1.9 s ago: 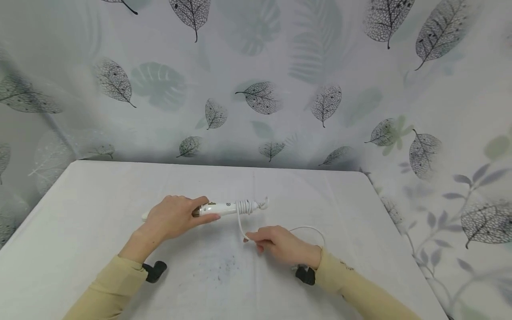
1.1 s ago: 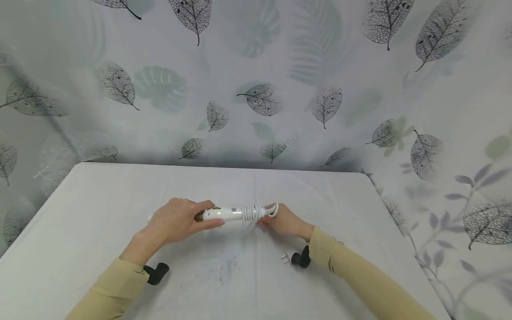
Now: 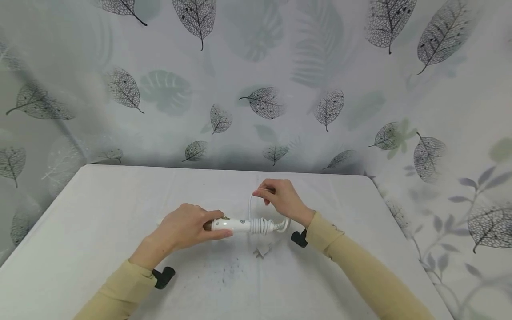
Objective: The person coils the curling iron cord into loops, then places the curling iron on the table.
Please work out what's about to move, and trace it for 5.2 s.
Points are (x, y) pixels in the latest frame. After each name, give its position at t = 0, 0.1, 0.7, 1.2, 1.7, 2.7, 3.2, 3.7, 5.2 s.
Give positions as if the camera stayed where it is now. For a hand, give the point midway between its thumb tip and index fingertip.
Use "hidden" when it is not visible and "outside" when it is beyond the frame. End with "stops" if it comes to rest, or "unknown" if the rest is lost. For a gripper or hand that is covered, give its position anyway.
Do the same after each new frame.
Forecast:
white curling iron with cord: (220, 225) (220, 225) (218, 224) (217, 220) (212, 215) (213, 214) (213, 214) (217, 221) (219, 226)
left hand: (228, 230) (228, 230) (225, 229) (224, 224) (220, 220) (221, 219) (222, 219) (226, 226) (226, 231)
right hand: (258, 197) (258, 196) (253, 202) (250, 212) (252, 227) (248, 262) (257, 245) (263, 225) (252, 204)

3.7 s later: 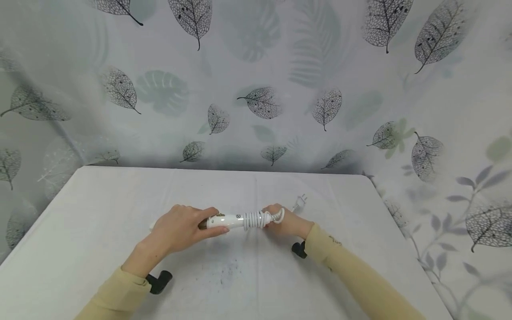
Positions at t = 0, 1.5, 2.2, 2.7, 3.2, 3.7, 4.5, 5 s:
right hand: (262, 225) (250, 204) (250, 239) (252, 252) (252, 265) (253, 264) (260, 225) (258, 206)

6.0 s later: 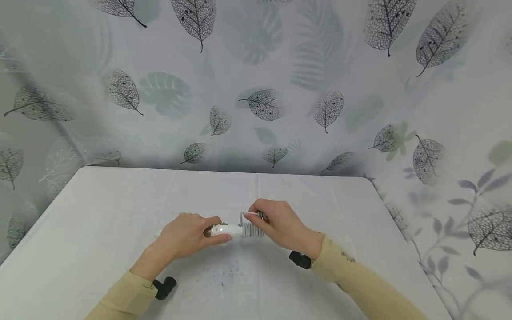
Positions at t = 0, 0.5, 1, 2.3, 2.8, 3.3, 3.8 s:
white curling iron with cord: (218, 231) (216, 224) (215, 225) (224, 249) (225, 254) (225, 259) (225, 261)
left hand: (226, 235) (223, 230) (222, 231) (231, 253) (227, 258) (226, 260) (222, 247)
right hand: (250, 220) (244, 247) (242, 253) (253, 243) (255, 240) (255, 240) (279, 226)

